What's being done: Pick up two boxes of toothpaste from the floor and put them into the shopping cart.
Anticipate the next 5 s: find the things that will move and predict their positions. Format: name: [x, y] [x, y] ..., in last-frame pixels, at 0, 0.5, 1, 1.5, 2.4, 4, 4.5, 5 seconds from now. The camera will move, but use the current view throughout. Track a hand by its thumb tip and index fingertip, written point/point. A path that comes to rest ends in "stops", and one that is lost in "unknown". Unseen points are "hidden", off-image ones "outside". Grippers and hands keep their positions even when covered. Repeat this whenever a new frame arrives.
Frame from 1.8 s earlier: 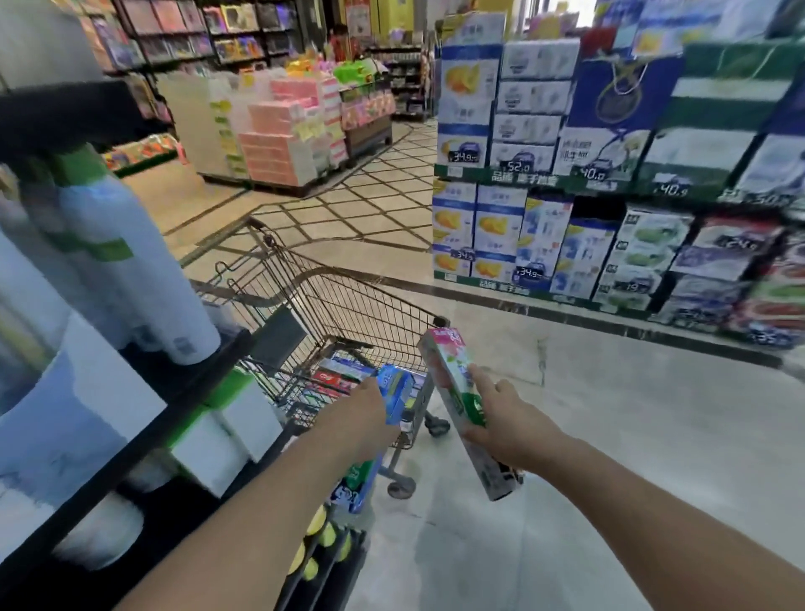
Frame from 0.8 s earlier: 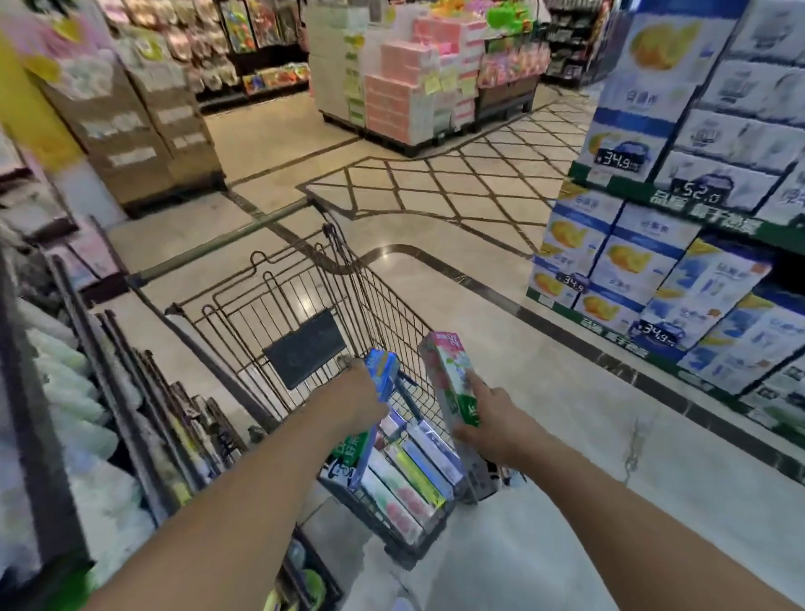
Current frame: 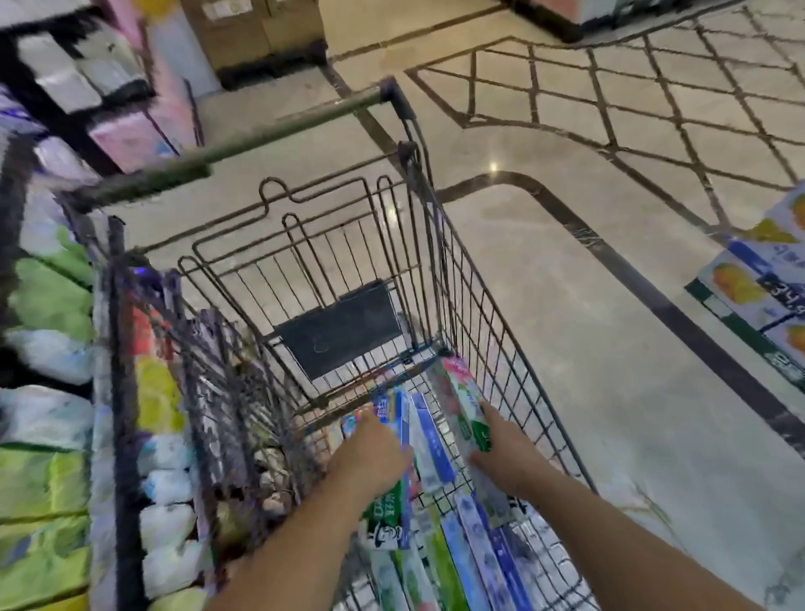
blue and green Darlie toothpaste box: [389, 466] [416, 439] [415, 435] [415, 436] [415, 436] hidden hidden hidden
pink and green toothpaste box: [473, 435] [449, 425] [441, 421] [443, 419] [443, 419] hidden hidden hidden
left hand: [410, 443]/[365, 415] [434, 424]/[385, 407] [426, 435]/[404, 419] [414, 434]/[393, 422] outside unknown
right hand: [468, 454]/[482, 400] [453, 429]/[456, 410] [447, 422]/[444, 415] [442, 423]/[451, 420] outside unknown

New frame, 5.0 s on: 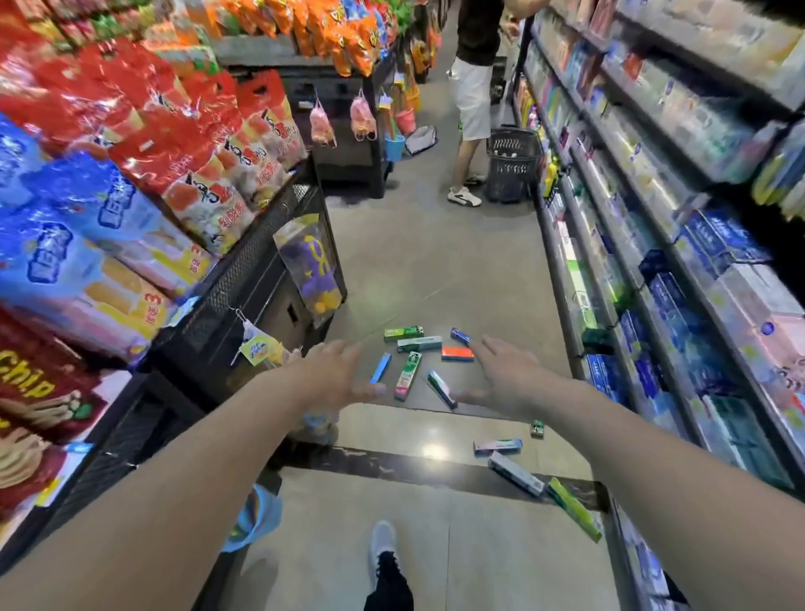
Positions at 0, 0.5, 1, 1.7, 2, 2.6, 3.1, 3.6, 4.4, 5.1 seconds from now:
light blue toothpaste box: [380, 368] [380, 368] [380, 368] [380, 368] [381, 369] [373, 338] [382, 194] [449, 150] outside hidden
green and pink Darlie toothpaste box: [407, 374] [407, 374] [407, 374] [407, 374] [407, 373] [411, 344] [434, 218] [507, 195] outside hidden
left hand: [384, 387]/[359, 340] [367, 266]/[353, 248] [384, 271]/[370, 264] [385, 359]/[374, 356] [386, 371]/[377, 368] [376, 340]/[368, 335] [389, 199]/[383, 196] [456, 162]/[455, 153] outside unknown
right hand: [448, 388]/[469, 334] [399, 269]/[422, 244] [408, 265]/[425, 255] [397, 359]/[414, 349] [395, 372]/[416, 357] [405, 345]/[421, 326] [421, 221]/[448, 209] [488, 194]/[532, 181] outside unknown

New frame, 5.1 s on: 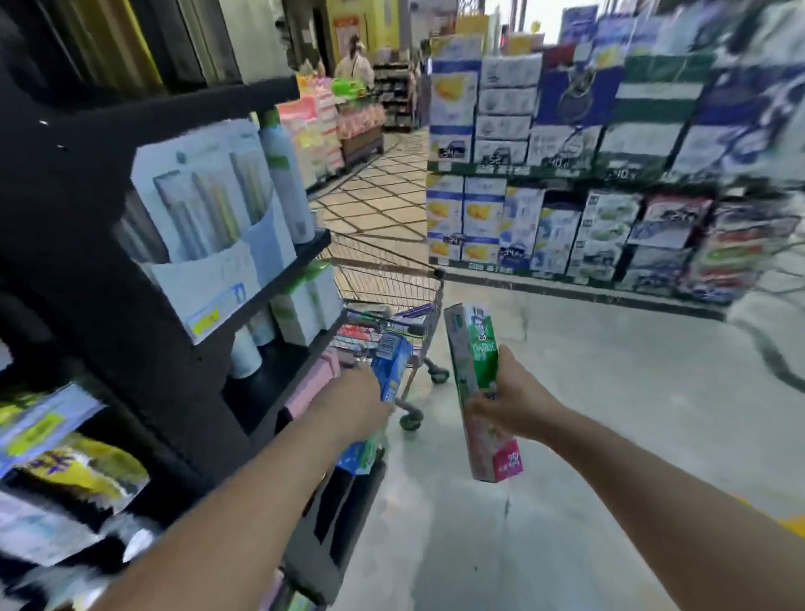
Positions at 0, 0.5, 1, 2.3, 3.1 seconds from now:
light blue toothpaste box: [376, 401] [459, 296] [459, 238] [384, 324] [387, 305]
green and pink Darlie toothpaste box: [483, 392] [529, 301] [514, 240] [394, 319] [387, 300]
left hand: [394, 398]/[356, 365] [473, 303]/[450, 295] [463, 248]/[446, 246] [387, 326]/[377, 339] [372, 292]/[358, 302]
right hand: [470, 404]/[484, 364] [513, 309]/[530, 286] [503, 253]/[513, 237] [397, 324]/[391, 324] [374, 285]/[374, 287]

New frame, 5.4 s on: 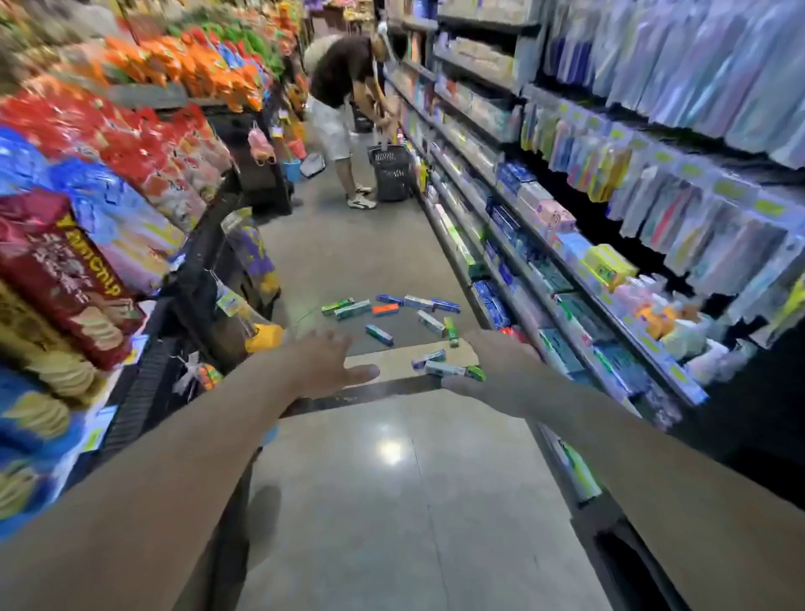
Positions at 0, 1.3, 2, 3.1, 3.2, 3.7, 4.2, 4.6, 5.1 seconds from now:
lime green Darlie toothpaste box: [337, 305] [337, 305] [337, 305] [340, 302] [340, 305] [327, 277] [333, 168] [360, 136] [433, 151]
pale mint Darlie toothpaste box: [352, 310] [352, 310] [352, 310] [352, 309] [354, 311] [356, 285] [364, 181] [392, 150] [445, 172]
left hand: [376, 368]/[352, 333] [312, 208]/[297, 205] [326, 187]/[317, 188] [340, 305]/[338, 298] [339, 309]/[338, 302] [326, 279]/[323, 276] [335, 170]/[328, 167] [362, 138]/[362, 134] [432, 156]/[436, 147]
right hand: [450, 378]/[466, 344] [335, 205]/[344, 196] [341, 186]/[352, 185] [354, 307]/[355, 303] [355, 307]/[355, 307] [358, 282]/[359, 281] [355, 179]/[367, 181] [380, 150]/[393, 149] [433, 169]/[436, 172]

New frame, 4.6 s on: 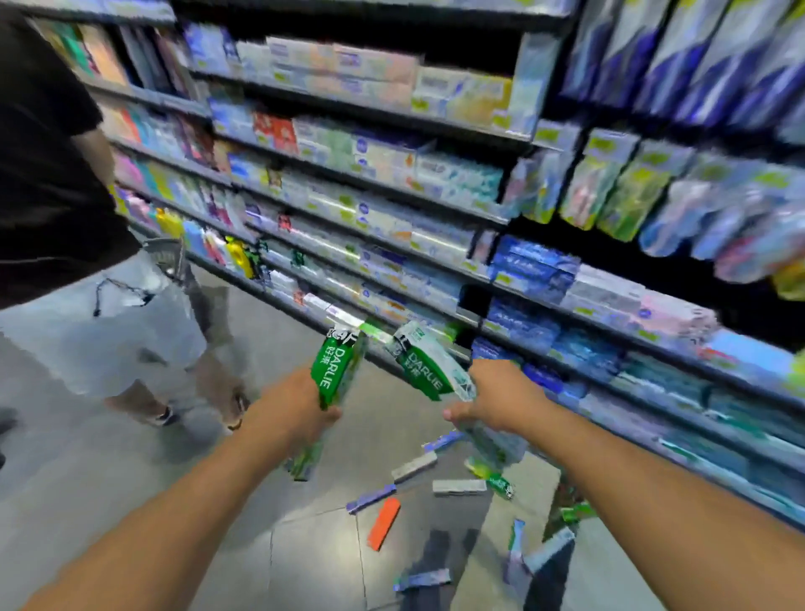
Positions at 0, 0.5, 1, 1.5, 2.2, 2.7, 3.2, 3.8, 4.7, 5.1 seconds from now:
lime green Darlie toothpaste box: [326, 401] [748, 421] outside outside hidden hidden outside outside outside outside
pale mint Darlie toothpaste box: [458, 393] outside hidden hidden hidden hidden hidden outside outside outside
left hand: [341, 405]/[314, 382] [757, 438]/[722, 399] outside outside unknown
right hand: [437, 418]/[474, 398] outside unknown

